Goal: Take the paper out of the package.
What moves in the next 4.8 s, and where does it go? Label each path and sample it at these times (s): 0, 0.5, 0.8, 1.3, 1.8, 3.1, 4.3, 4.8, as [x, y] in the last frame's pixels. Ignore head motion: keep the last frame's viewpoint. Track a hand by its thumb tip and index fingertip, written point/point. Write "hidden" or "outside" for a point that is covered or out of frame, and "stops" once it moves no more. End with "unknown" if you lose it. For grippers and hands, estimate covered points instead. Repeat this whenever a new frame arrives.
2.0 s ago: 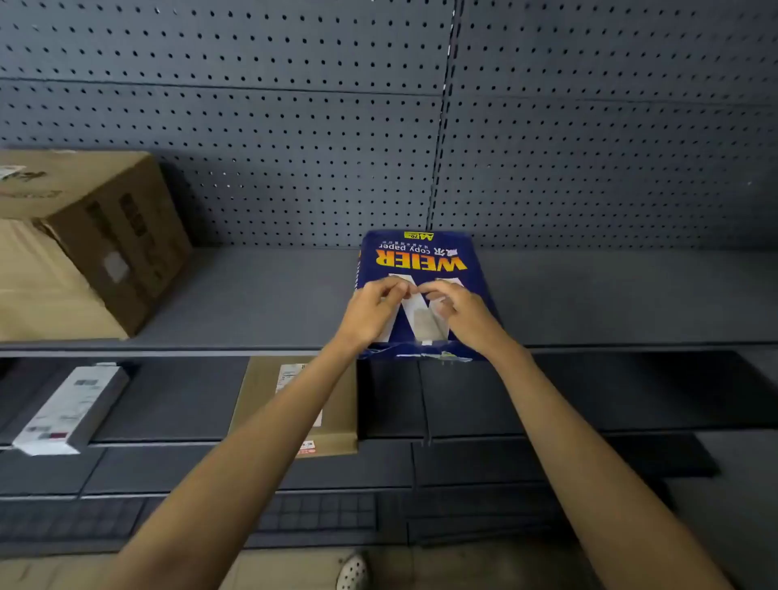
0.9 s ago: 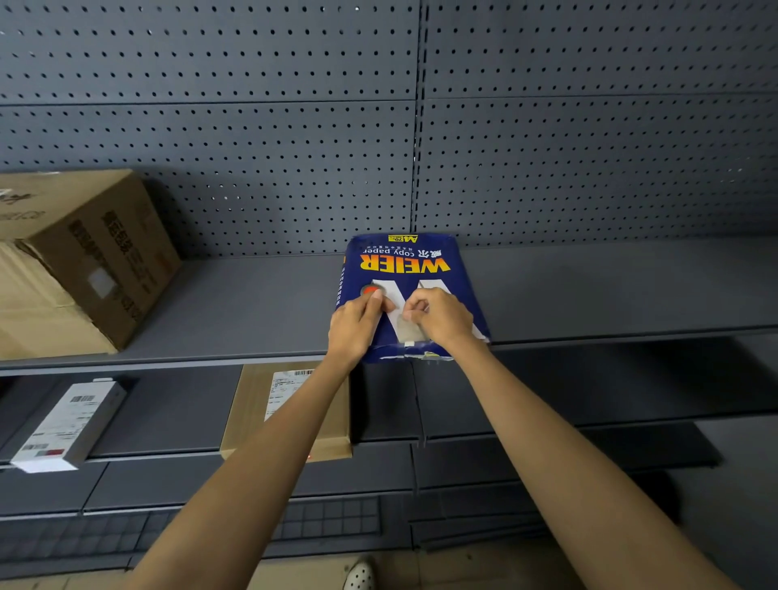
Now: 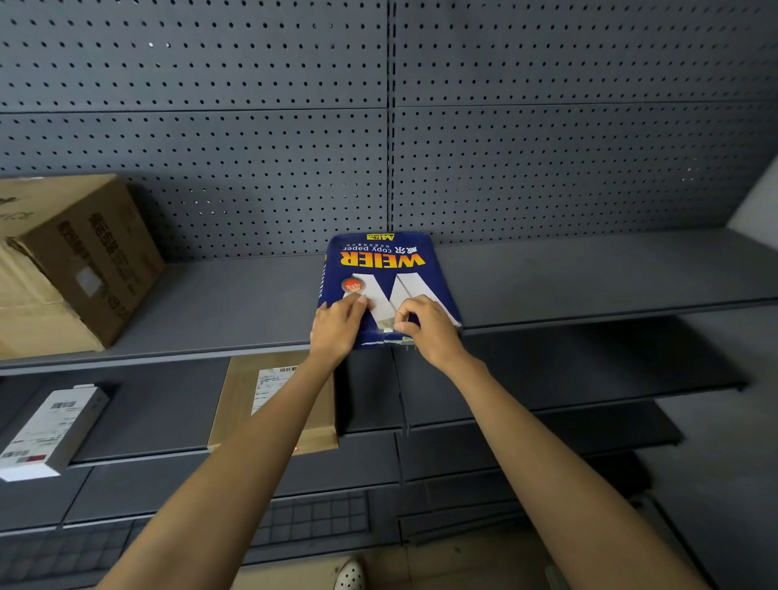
left hand: [362, 295]/[373, 307] [355, 321]/[364, 325] [367, 344]/[377, 339] [363, 363]/[365, 351] [353, 339]/[359, 322] [374, 333]/[371, 325] [370, 324]/[368, 325] [375, 343]/[372, 335]
right hand: [398, 326]/[398, 328] [406, 355]/[407, 357] [413, 361]/[417, 364] [419, 356]/[407, 358] [423, 328]/[411, 317] [418, 327]/[396, 312] [403, 314]/[400, 316] [405, 339]/[403, 335]

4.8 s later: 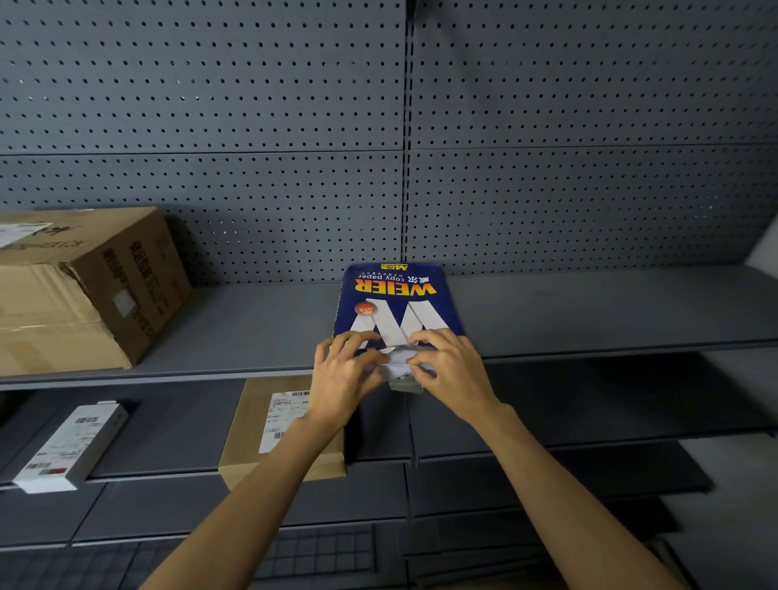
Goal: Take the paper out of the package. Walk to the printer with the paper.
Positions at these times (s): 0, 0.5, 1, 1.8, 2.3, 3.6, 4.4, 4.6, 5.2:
stack of white paper: [399, 361] [401, 381] [405, 394] [401, 396] [395, 434] outside outside outside hidden
left hand: [384, 370]/[382, 362] [379, 405]/[381, 399] [348, 373]/[334, 367] [356, 376]/[334, 363] [344, 425]/[336, 422] outside outside outside unknown
right hand: [414, 367]/[412, 363] [422, 405]/[419, 405] [462, 375]/[470, 367] [446, 381]/[474, 365] [462, 432]/[461, 451] [184, 573]/outside outside outside outside

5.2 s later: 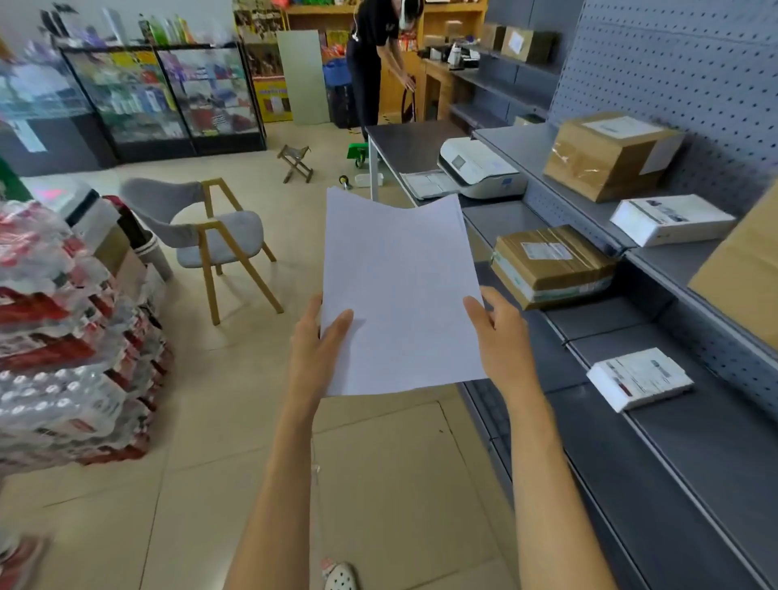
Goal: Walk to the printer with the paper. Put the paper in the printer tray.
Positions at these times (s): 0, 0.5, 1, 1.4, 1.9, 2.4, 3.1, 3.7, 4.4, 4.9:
stack of white paper: [400, 296] [312, 230] [328, 173] [352, 136] [353, 113] [353, 100] [393, 88] [421, 94] [409, 132] [405, 168]
left hand: [349, 309]/[343, 294] [272, 241]/[270, 229] [298, 183]/[294, 173] [326, 141]/[319, 137] [330, 118]/[326, 113] [333, 104]/[334, 99] [376, 89]/[378, 87] [404, 93]/[408, 91] [399, 125]/[406, 126] [394, 161]/[398, 162]
right hand: [467, 293]/[458, 296] [361, 224]/[361, 228] [366, 166]/[363, 175] [383, 127]/[388, 146] [380, 111]/[384, 115] [376, 101]/[374, 104] [413, 91]/[410, 96] [434, 95]/[435, 99] [414, 137]/[416, 141] [404, 177]/[405, 180]

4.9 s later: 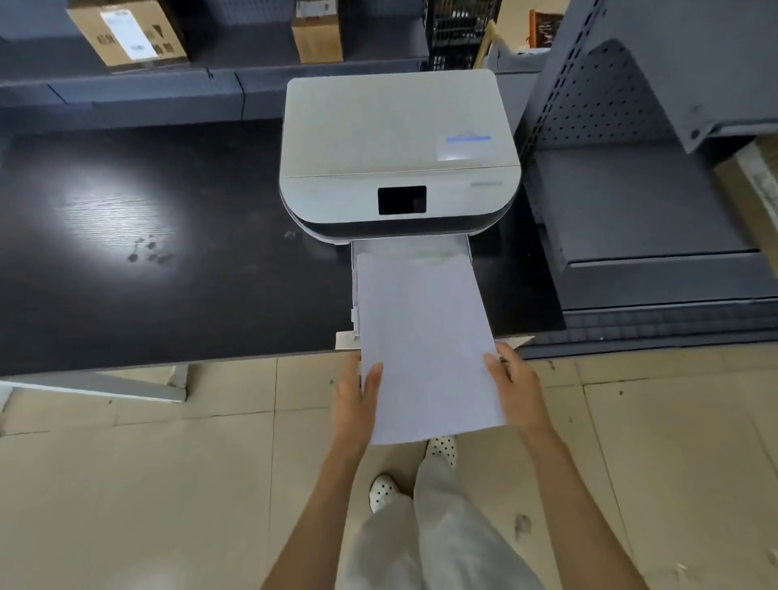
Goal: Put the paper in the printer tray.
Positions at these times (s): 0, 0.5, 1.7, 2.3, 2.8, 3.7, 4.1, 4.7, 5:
stack of white paper: [424, 341] [424, 376] [421, 325] [420, 319] [416, 301] [415, 282] [415, 279] [414, 283] [413, 286]
left hand: [377, 365]/[378, 353] [377, 399]/[377, 391] [377, 342]/[376, 352] [370, 339]/[363, 335] [363, 314]/[356, 310] [361, 263]/[353, 277] [361, 253]/[357, 273] [359, 262]/[349, 259] [354, 265]/[349, 265]
right hand: [488, 358]/[480, 357] [483, 393]/[474, 390] [478, 336]/[476, 346] [476, 329]/[477, 342] [472, 309]/[471, 322] [468, 281]/[465, 275] [460, 255]/[462, 270] [463, 254]/[474, 251] [469, 258]/[474, 258]

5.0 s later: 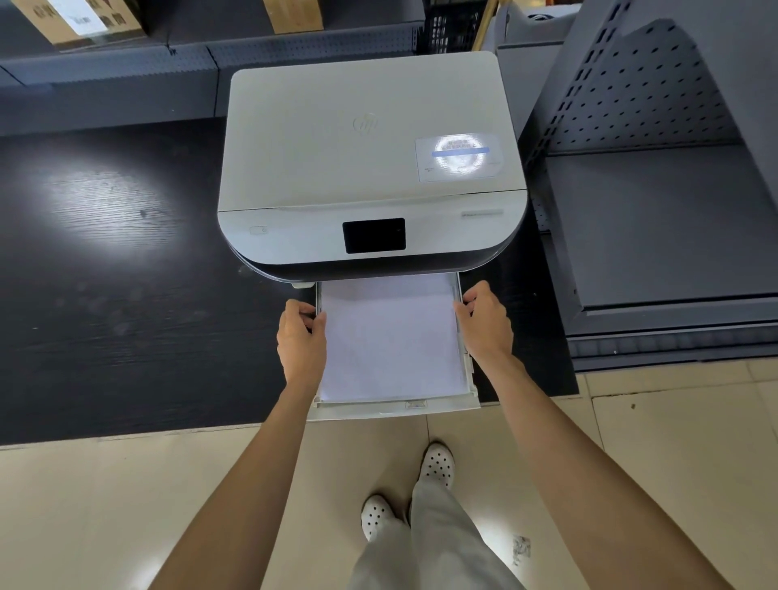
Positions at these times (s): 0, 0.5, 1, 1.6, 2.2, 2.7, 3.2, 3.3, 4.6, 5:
left hand: [318, 312]/[312, 313] [319, 319]/[312, 328] [311, 316]/[310, 328] [313, 312]/[309, 328] [311, 314]/[310, 329] [308, 314]/[308, 330] [315, 319]/[310, 331] [312, 321]/[309, 332] [342, 426]/[343, 385] [333, 410]/[341, 369]
right hand: [460, 302]/[466, 300] [463, 302]/[469, 308] [467, 306]/[472, 318] [467, 301]/[471, 311] [463, 302]/[468, 313] [463, 302]/[469, 312] [459, 312]/[466, 310] [460, 315]/[467, 311] [439, 417]/[424, 374] [441, 399]/[431, 361]

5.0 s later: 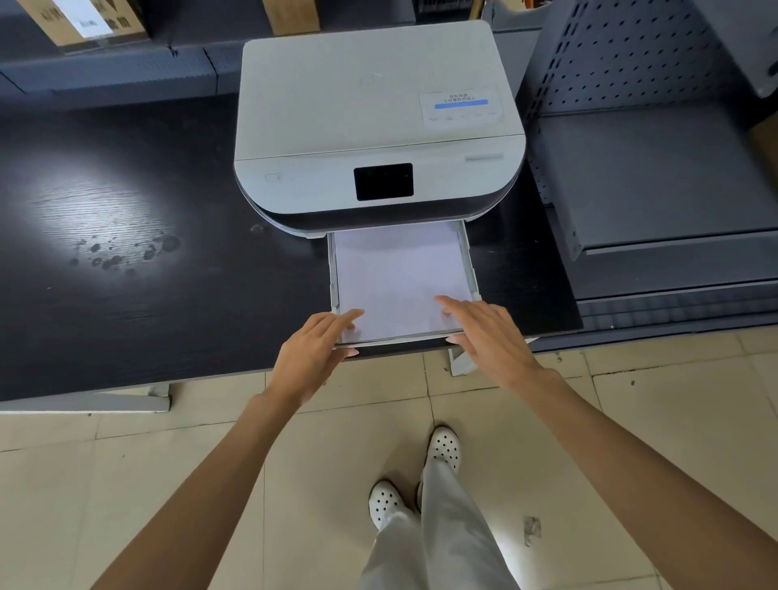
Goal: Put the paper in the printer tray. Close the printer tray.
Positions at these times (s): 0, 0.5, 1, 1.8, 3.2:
stack of white paper: [401, 277] [398, 260] [394, 241] hidden hidden
white printer paper tray: [402, 286] [400, 269] [396, 247] [391, 226] [388, 217]
left hand: [348, 353]/[356, 311] [348, 318]/[357, 280] [345, 273]/[342, 214] [345, 240]/[340, 157] [341, 178]/[338, 130]
right hand: [453, 338]/[442, 299] [450, 307]/[435, 279] [443, 266]/[439, 186] [437, 233]/[431, 141] [435, 172]/[434, 119]

